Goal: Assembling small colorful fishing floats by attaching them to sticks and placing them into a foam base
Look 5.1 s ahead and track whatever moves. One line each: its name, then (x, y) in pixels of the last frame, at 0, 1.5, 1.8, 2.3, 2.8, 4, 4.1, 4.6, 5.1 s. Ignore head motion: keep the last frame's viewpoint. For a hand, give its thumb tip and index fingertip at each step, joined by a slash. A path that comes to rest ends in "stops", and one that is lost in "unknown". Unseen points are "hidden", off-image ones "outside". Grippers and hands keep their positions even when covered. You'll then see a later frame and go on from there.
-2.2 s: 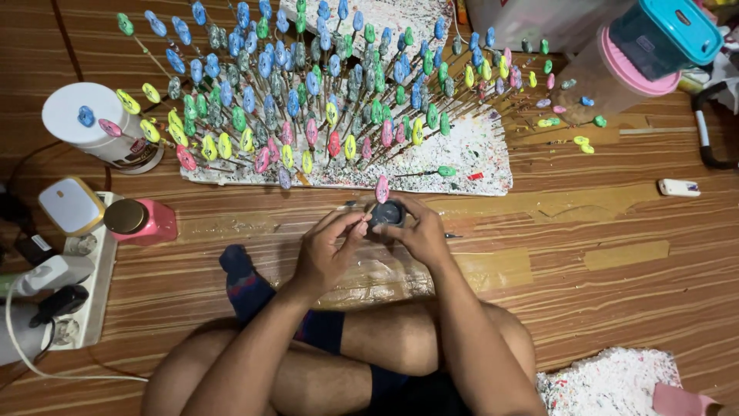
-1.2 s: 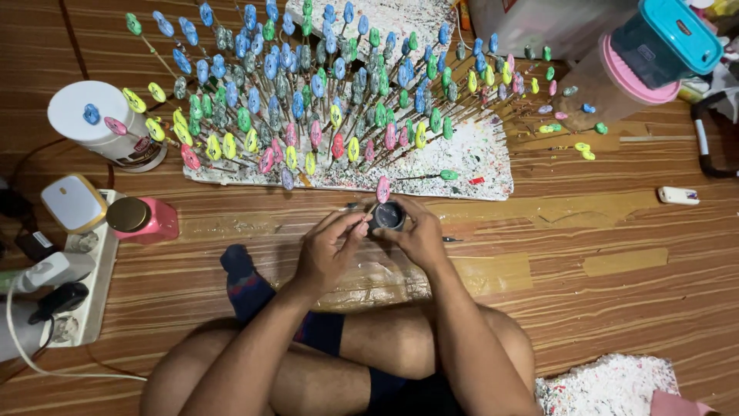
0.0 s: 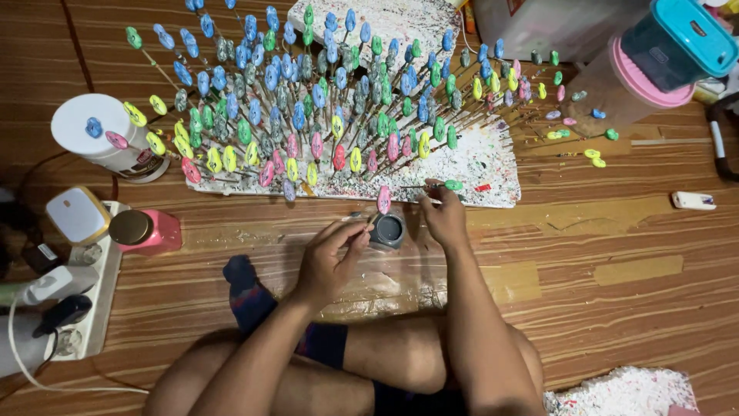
pink float on a stick: (383, 202) (363, 211) (358, 212) (358, 216) (363, 230) (358, 245) (358, 246) (356, 246) (348, 222)
beaded stick with green end: (432, 186) (447, 230) (444, 230) (471, 224) (478, 260) (439, 281) (439, 282) (440, 287) (453, 231)
left hand: (365, 235)/(374, 226) (352, 233)/(365, 218) (351, 233)/(362, 222) (352, 231)/(365, 226) (357, 241)/(371, 240) (358, 252)/(371, 256) (358, 252)/(371, 256) (360, 253)/(371, 258) (344, 235)/(357, 233)
right hand: (420, 197)/(425, 189) (419, 229)/(411, 229) (415, 229)/(408, 230) (432, 223)/(423, 222) (445, 228)/(427, 216) (410, 247)/(404, 239) (409, 249)/(404, 240) (406, 252)/(401, 247) (422, 224)/(415, 223)

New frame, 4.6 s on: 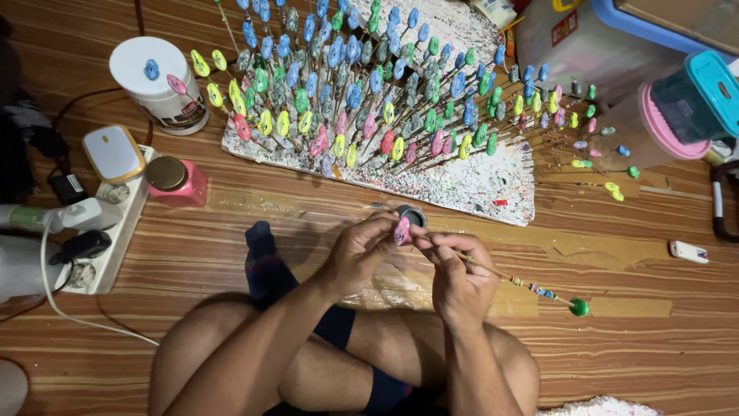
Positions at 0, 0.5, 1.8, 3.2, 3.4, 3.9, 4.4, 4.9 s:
pink float on a stick: (402, 231) (393, 207) (405, 215) (398, 240) (397, 240) (398, 222) (390, 197) (393, 198)
beaded stick with green end: (505, 276) (489, 236) (521, 231) (498, 256) (500, 256) (558, 247) (469, 191) (451, 191)
left hand: (406, 237)/(413, 244) (389, 219)/(399, 219) (394, 222)/(404, 224) (397, 232)/(409, 238) (396, 232)/(409, 237) (388, 223)/(400, 223) (375, 206)/(387, 201) (380, 207)/(387, 202)
right hand: (443, 245)/(438, 240) (447, 224)/(441, 223) (474, 220)/(466, 218) (439, 255)/(433, 252) (440, 253)/(434, 250) (496, 217)/(481, 214) (428, 189)/(427, 192) (412, 181)/(420, 198)

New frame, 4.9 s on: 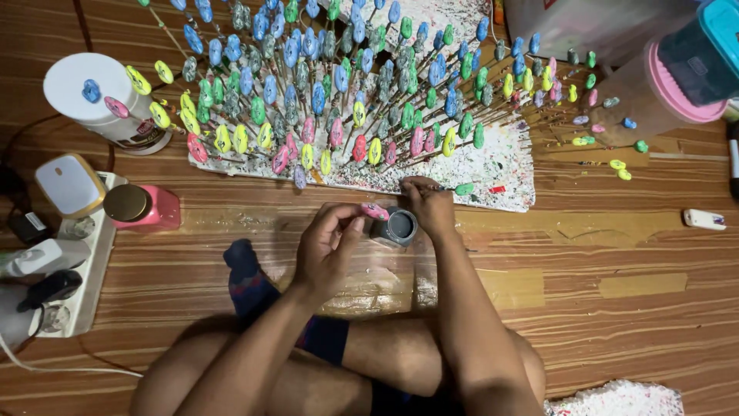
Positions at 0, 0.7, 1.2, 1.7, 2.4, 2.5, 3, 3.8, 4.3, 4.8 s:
pink float on a stick: (374, 211) (427, 276) (503, 297) (583, 180) (553, 110) (550, 109) (538, 110) (507, 104) stops
left hand: (360, 224)/(368, 216) (399, 258)/(397, 243) (459, 276)/(459, 258) (373, 212)/(378, 195) (365, 206)/(370, 184) (363, 206)/(369, 185) (417, 266)/(403, 195) (409, 255)/(416, 210) (410, 254)/(413, 206) (409, 254)/(409, 208)
right hand: (398, 182)/(409, 198) (445, 238)/(438, 226) (440, 298)/(437, 287) (493, 200)/(494, 196) (475, 140)/(474, 139) (474, 137)/(473, 137) (468, 137)/(469, 135) (446, 153)/(450, 137) stops

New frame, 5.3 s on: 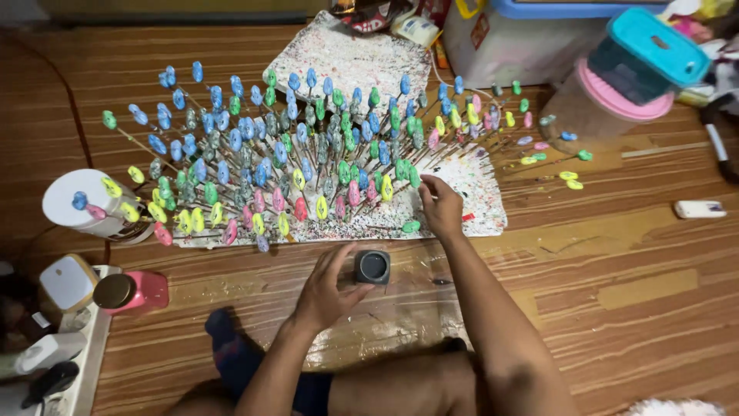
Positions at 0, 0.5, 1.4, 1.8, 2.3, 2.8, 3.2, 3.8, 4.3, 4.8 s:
beaded stick with green end: (393, 229) (393, 229) (393, 229) (393, 229) (393, 229) (393, 229) (393, 229) (393, 229) (395, 231) (456, 235)
pink float on a stick: hidden hidden outside outside outside (606, 324) (438, 279) (341, 268) (338, 247) (332, 257)
left hand: (369, 287)/(354, 245) (422, 300)/(414, 260) (594, 414)/(616, 385) (583, 394)/(599, 362) (564, 348)/(575, 318) (428, 339)/(437, 307) (363, 330)/(369, 299) (335, 292)/(350, 294) (329, 273)/(337, 262) (317, 281)/(331, 267)
right hand: (422, 188)/(422, 178) (497, 259)/(498, 250) outside outside outside (538, 319)/(519, 313) (400, 312)/(396, 315) (413, 261)/(412, 268) (369, 234)/(378, 242) (424, 234)/(417, 234)

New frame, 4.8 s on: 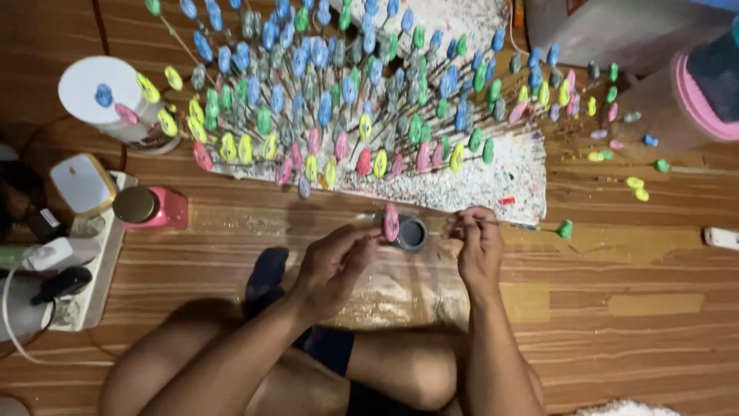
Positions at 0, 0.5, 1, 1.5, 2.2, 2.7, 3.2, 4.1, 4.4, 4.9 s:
beaded stick with green end: (514, 225) (479, 247) (474, 246) (534, 248) (506, 334) (497, 328) (495, 334) (475, 246) (471, 242) (469, 242)
pink float on a stick: (390, 223) (368, 223) (372, 229) (374, 241) (375, 277) (369, 281) (370, 283) (369, 250) (373, 246) (375, 247)
left hand: (370, 247)/(385, 233) (359, 247)/(376, 247) (362, 247)/(377, 254) (368, 262)/(381, 269) (378, 288)/(380, 297) (379, 292)/(385, 305) (372, 291)/(380, 302) (367, 259)/(382, 263) stops
right hand: (472, 215)/(463, 212) (442, 239)/(431, 240) (435, 239)/(426, 247) (490, 234)/(480, 232) (445, 292)/(435, 279) (436, 287)/(431, 274) (433, 290)/(428, 278) (436, 236)/(434, 236) (431, 235)/(428, 234) (429, 237)/(426, 236)

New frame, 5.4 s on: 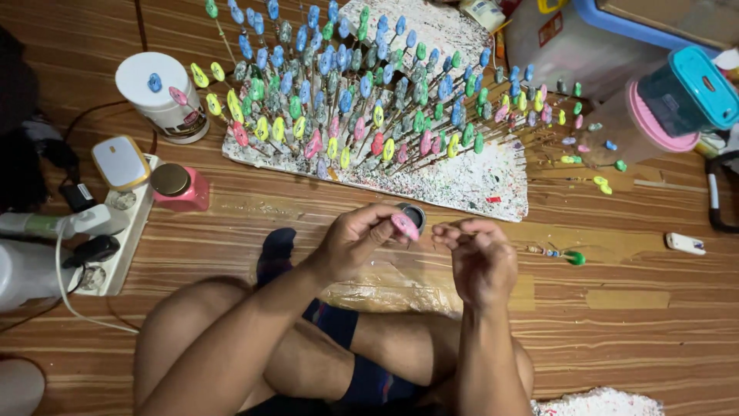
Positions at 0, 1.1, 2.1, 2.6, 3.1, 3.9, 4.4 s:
beaded stick with green end: (522, 247) (501, 251) (445, 303) (519, 278) (512, 211) (491, 182) (489, 181)
pink float on a stick: (404, 226) (398, 243) (417, 235) (545, 207) (544, 161) (521, 130) (519, 128)
left hand: (393, 222)/(409, 224) (393, 232)/(397, 256) (411, 251)/(414, 237) (415, 200)/(420, 189) (395, 198)/(407, 189) stops
right hand: (484, 235)/(467, 225) (442, 251)/(435, 248) (413, 257)/(413, 247) (506, 217)/(505, 217) (508, 163)/(506, 165) (488, 140)/(486, 141) (486, 141)/(487, 140)

